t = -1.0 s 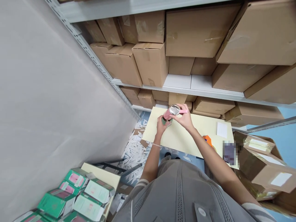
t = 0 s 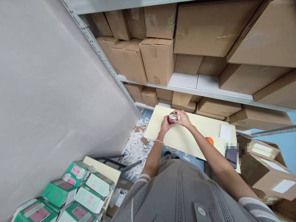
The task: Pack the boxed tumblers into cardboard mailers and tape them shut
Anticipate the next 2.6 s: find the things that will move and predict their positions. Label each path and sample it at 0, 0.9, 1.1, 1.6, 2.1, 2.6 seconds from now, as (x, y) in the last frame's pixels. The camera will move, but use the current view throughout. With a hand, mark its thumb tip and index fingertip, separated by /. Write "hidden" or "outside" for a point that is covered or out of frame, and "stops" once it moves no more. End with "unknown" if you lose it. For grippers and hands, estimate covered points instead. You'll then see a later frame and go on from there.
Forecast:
small green product box: (170, 122) (171, 121) (172, 121) (175, 119) (176, 119) (178, 119)
left hand: (175, 125)/(169, 117) (174, 126)/(170, 116) (174, 126)/(170, 116) (176, 120)/(176, 117) (175, 117)/(175, 119) (176, 117)/(177, 117)
right hand: (173, 120)/(172, 113) (178, 115)/(177, 117) (177, 116)/(176, 117) (175, 116)/(179, 118) (177, 115)/(179, 118) (179, 115)/(179, 118)

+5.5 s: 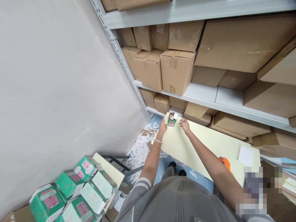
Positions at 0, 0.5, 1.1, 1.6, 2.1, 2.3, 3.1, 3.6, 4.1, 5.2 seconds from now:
left hand: (168, 124)/(166, 117) (156, 141)/(155, 136) (145, 179)/(140, 170) outside unknown

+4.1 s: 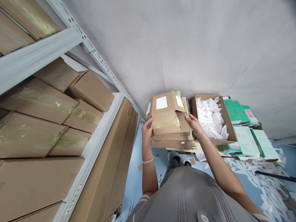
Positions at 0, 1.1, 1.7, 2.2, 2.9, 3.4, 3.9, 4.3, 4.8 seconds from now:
brown cardboard mailer with white labels: (166, 113) outside hidden hidden hidden hidden hidden hidden hidden
left hand: (154, 122)/(153, 119) outside outside outside unknown

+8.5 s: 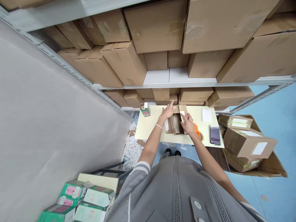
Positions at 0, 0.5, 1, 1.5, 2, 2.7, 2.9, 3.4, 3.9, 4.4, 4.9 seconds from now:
orange and blue tape dispenser: (197, 131) (197, 131) (197, 131) (197, 131) (197, 131) (197, 131) (197, 131) (197, 131) (197, 131) (195, 124) (204, 114)
left hand: (175, 107)/(174, 101) (174, 111)/(167, 101) (171, 113)/(169, 107) (170, 114)/(168, 110) (167, 120)/(163, 116) (164, 122)/(161, 117) (164, 122)/(161, 117) (164, 122)/(164, 117) (166, 123)/(164, 117) (166, 123)/(164, 117) (165, 122)/(170, 118)
right hand: (182, 122)/(182, 114) (182, 122)/(182, 114) (182, 123)/(177, 115) (183, 118)/(178, 115) (189, 122)/(193, 119) (188, 123)/(191, 118) (188, 123)/(192, 116) (185, 125)/(184, 119) (201, 132)/(202, 131) (191, 137)/(193, 135) (203, 138)/(204, 136)

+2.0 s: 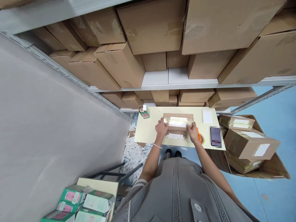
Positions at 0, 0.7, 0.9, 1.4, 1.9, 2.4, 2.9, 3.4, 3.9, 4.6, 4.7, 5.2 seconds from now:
orange and blue tape dispenser: (199, 136) (199, 136) (199, 136) (199, 136) (199, 136) (196, 134) (207, 134) (175, 148) hidden hidden hidden (157, 131)
left hand: (167, 123)/(162, 119) (163, 126)/(161, 120) (163, 125)/(161, 120) (164, 126)/(164, 120) (165, 126)/(163, 120) (165, 126)/(163, 120) (165, 125)/(169, 121) (175, 123)/(179, 120) (173, 126)/(175, 130) (160, 125)/(159, 127) (155, 123)/(154, 125) (156, 118)/(155, 121)
right hand: (189, 125)/(193, 122) (188, 126)/(191, 120) (188, 126)/(192, 118) (185, 128)/(184, 122) (202, 135)/(203, 133) (191, 139)/(194, 138) (204, 142)/(204, 140) (194, 139)/(191, 135) (192, 143)/(189, 139) (190, 141)/(197, 146) (194, 140)/(202, 145) (189, 114)/(198, 115)

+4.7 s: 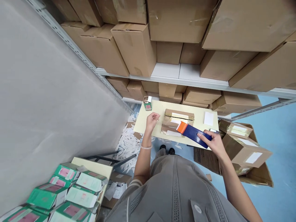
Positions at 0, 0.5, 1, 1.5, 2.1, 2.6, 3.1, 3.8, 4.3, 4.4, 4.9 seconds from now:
orange and blue tape dispenser: (193, 133) (189, 110) (160, 95) (156, 92) (155, 94) (157, 97) (186, 108) (188, 112) (192, 113) (195, 113) (211, 113)
left hand: (160, 115)/(158, 116) (160, 110)/(159, 114) (163, 114)/(162, 118) (164, 117)/(162, 117) (171, 120)/(170, 113) (168, 120)/(168, 115) (168, 122)/(168, 116) (170, 122)/(169, 115) (185, 128)/(184, 118) stops
right hand: (198, 134)/(205, 141) (197, 109)/(204, 113) (176, 99)/(184, 102) (175, 98)/(182, 101) (171, 99)/(177, 101) (175, 103)/(181, 105) (194, 114)/(203, 118) (187, 115)/(191, 117) (188, 116)/(193, 117) (191, 115)/(196, 117) (204, 116)/(209, 120)

